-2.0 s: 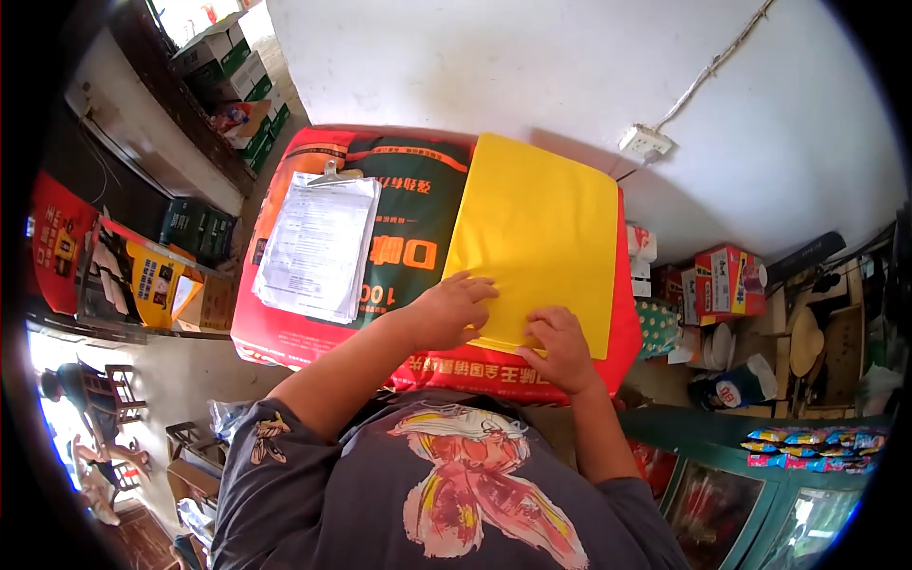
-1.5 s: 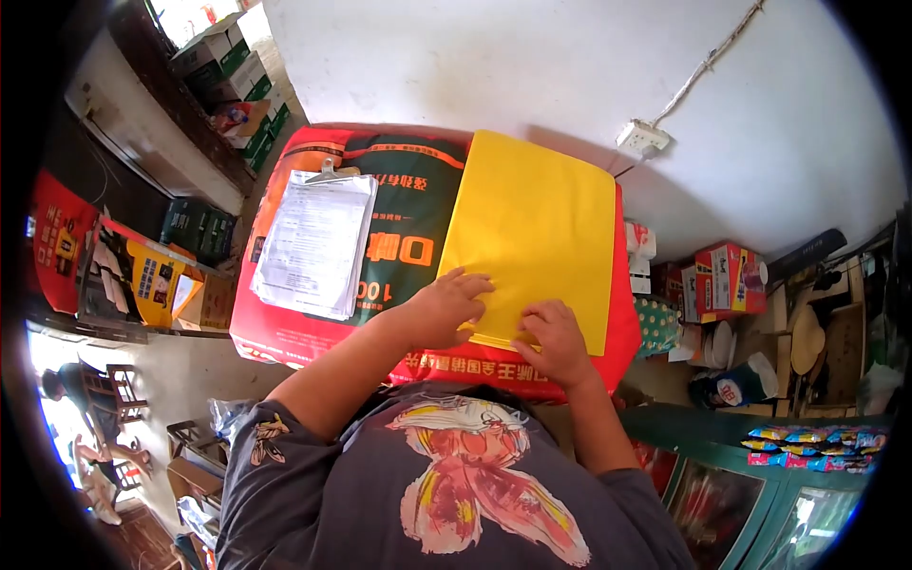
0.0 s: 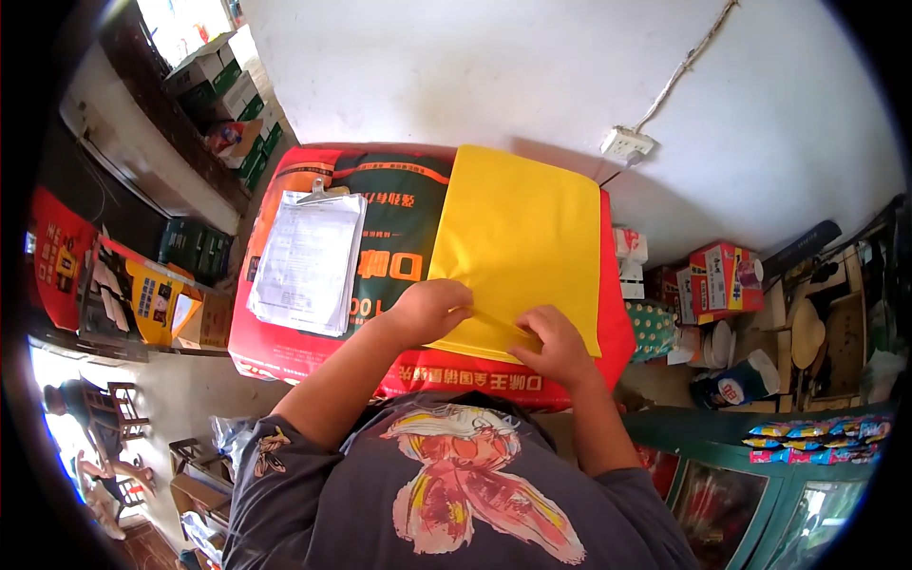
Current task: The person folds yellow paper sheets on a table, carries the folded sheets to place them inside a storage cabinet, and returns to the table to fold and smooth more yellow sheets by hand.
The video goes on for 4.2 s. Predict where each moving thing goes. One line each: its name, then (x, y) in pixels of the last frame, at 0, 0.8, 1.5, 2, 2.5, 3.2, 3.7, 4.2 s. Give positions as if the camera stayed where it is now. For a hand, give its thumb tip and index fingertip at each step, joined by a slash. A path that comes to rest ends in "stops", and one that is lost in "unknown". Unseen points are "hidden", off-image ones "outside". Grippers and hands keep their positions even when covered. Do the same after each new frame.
yellow paper sheet: (519, 249) (527, 244) (514, 248) (514, 250) (522, 250) (530, 226) (526, 222) (523, 218)
left hand: (464, 320)/(465, 310) (442, 272)/(443, 267) (440, 283)/(441, 275) (428, 298)/(441, 272) (443, 278)/(446, 270) (456, 215)/(448, 216) (449, 209)/(444, 212) (515, 241)/(530, 219)
right hand: (527, 337)/(529, 331) (603, 308)/(599, 302) (509, 288)/(515, 286) (511, 288)/(517, 290) (584, 330)/(589, 311) (605, 251)/(608, 255) (601, 253)/(604, 258) (594, 252)/(599, 257)

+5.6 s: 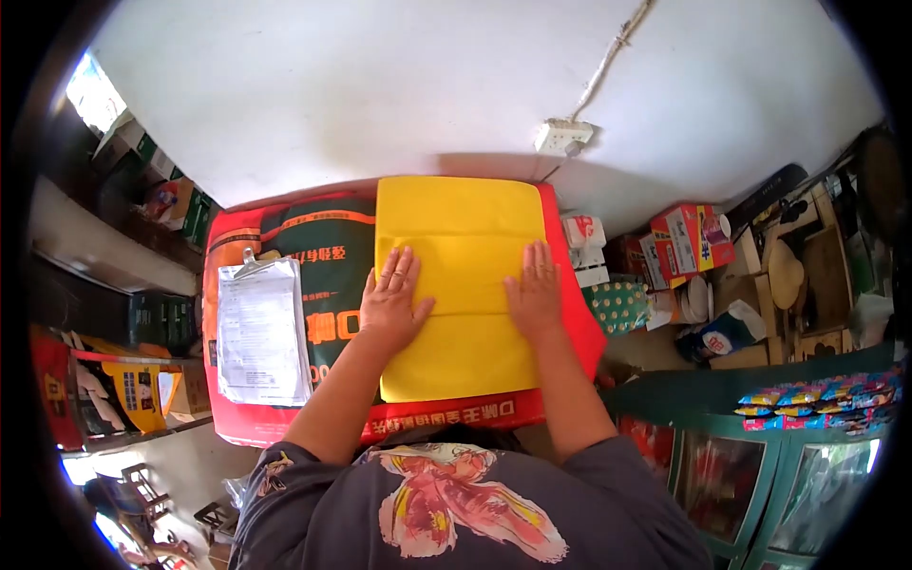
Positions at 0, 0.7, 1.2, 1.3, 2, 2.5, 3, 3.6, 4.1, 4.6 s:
yellow paper sheet: (462, 256) (453, 260) (464, 318) (462, 321) (469, 299) stops
left hand: (427, 299)/(413, 257) (375, 324)/(397, 303) (383, 350)/(399, 329) (379, 354)/(398, 333) (387, 320)/(383, 312) (459, 296)/(460, 260) (472, 307)/(466, 266) (419, 298)/(404, 263) (443, 294)/(444, 259) (419, 293)/(411, 256)
right hand: (507, 280)/(530, 246) (540, 308)/(538, 284) (549, 361)/(547, 336) (542, 356)/(539, 332) (548, 320)/(548, 315) (542, 306)/(554, 317) (473, 302)/(486, 268) (508, 294)/(531, 263) (453, 289)/(470, 254) (519, 291)/(539, 261)

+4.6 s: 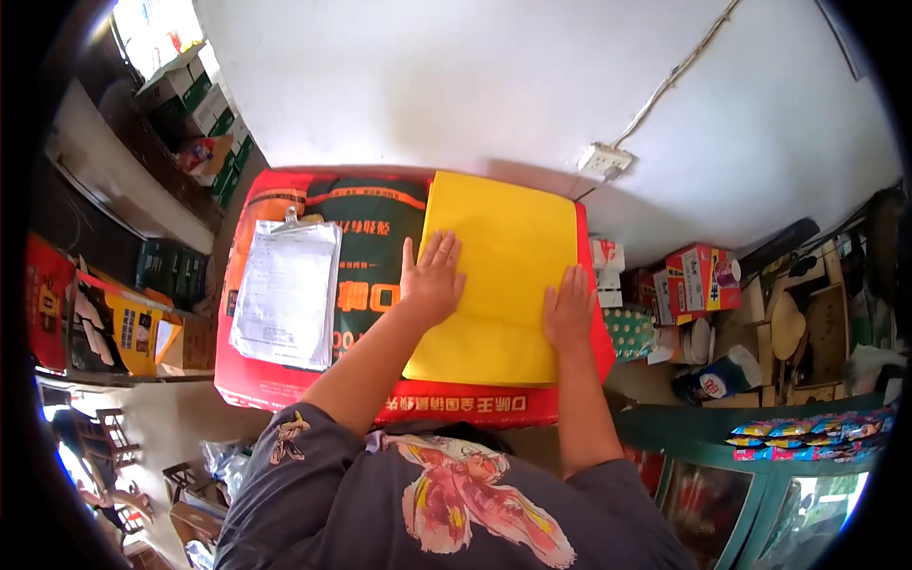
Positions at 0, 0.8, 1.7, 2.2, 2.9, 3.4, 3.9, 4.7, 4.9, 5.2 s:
yellow paper sheet: (502, 288) (500, 279) (495, 282) (430, 310) (284, 311) stops
yellow paper sheet: (504, 214) (504, 214) (504, 214) (504, 214) (504, 214) (504, 214) (504, 214) (497, 277) stops
left hand: (461, 275)/(459, 240) (458, 270)/(457, 238) (409, 296)/(435, 279) (328, 366)/(321, 323) (271, 332)/(255, 309) (446, 378)/(451, 361) (447, 378)/(448, 361) (449, 378)/(446, 369) (451, 372)/(448, 367) (451, 364)/(447, 363)
right hand: (549, 291)/(571, 267) (546, 291)/(567, 265) (538, 324)/(536, 309) (443, 328)/(442, 304) (446, 351)/(444, 335) (524, 384)/(524, 357) stops

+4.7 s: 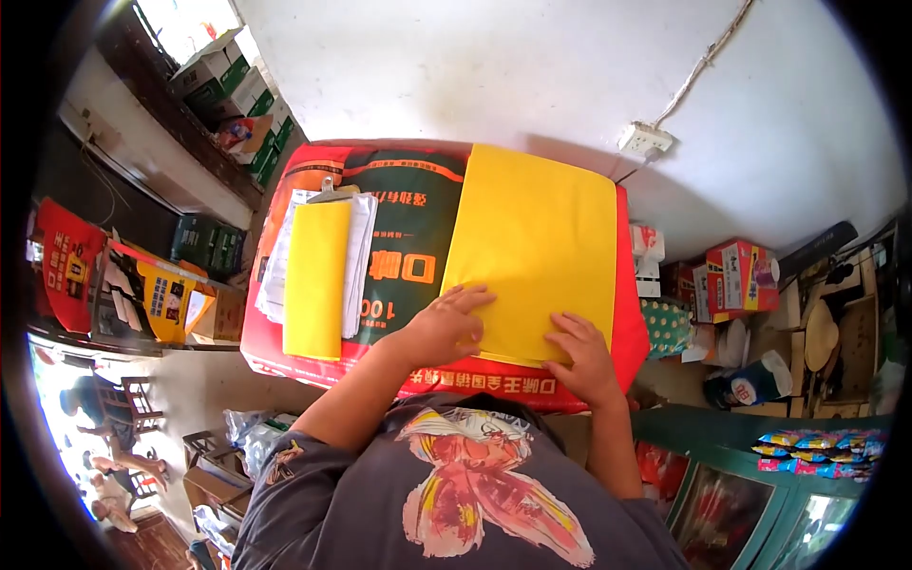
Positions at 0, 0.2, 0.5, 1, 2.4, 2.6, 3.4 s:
yellow paper sheet: (533, 254) (533, 253) (534, 251) (535, 252) (538, 235) stops
left hand: (475, 351)/(473, 340) (478, 345)/(475, 339) (479, 336)/(475, 334) (474, 335)/(475, 335) (472, 221)/(466, 219) (473, 208)/(467, 207) (546, 254)/(545, 221)
right hand: (550, 366)/(552, 339) (550, 364)/(553, 338) (549, 359)/(553, 336) (531, 349)/(531, 333) (615, 260)/(616, 258) (615, 247)/(619, 252) (608, 242)/(614, 244)

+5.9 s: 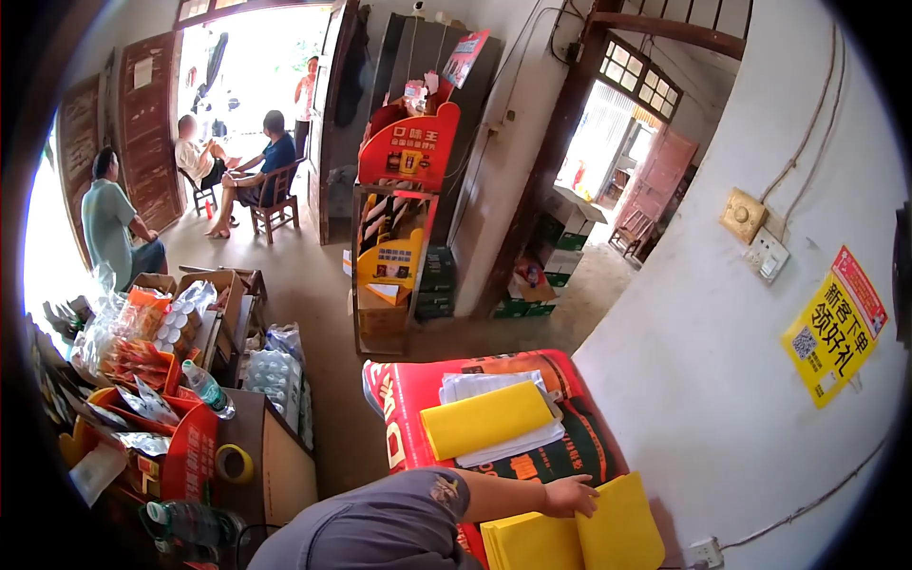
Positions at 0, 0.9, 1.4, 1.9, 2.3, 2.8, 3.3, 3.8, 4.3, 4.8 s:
yellow paper sheet: hidden (575, 564) (577, 566) (581, 553) (573, 558) (587, 556) (575, 555) (569, 547) (569, 555) (567, 540)

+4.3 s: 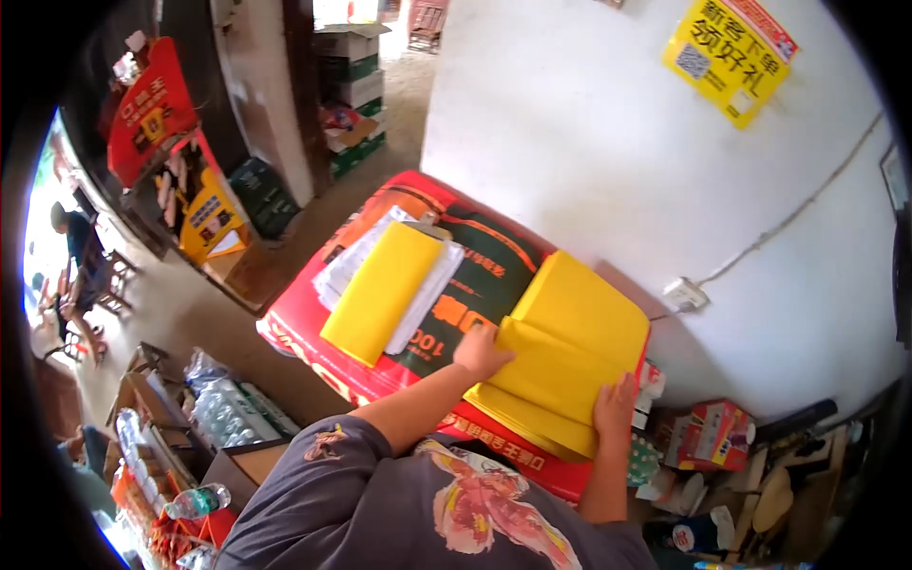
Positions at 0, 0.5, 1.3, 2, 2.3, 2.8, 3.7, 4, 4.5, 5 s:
yellow paper sheet: (559, 373) (545, 370) (376, 289) (386, 282) (388, 286) (405, 294) stops
yellow paper sheet: (587, 313) (587, 313) (587, 313) (587, 313) (587, 313) (587, 313) (587, 313) (587, 313) (569, 352) (571, 353)
left hand: (512, 355)/(495, 337) (504, 347)/(507, 335) (341, 335)/(344, 331) (425, 288)/(432, 261) (427, 292)/(434, 264) (498, 416)/(509, 403) (492, 404)/(498, 389) (493, 404)/(500, 389) (496, 401)/(501, 393) (501, 391)/(501, 390)
right hand: (606, 388)/(627, 372) (571, 414)/(550, 406) (413, 279)/(419, 274) (513, 366)/(509, 360) (579, 428)/(579, 424) (563, 448)/(575, 426) (561, 445)/(570, 423) stops

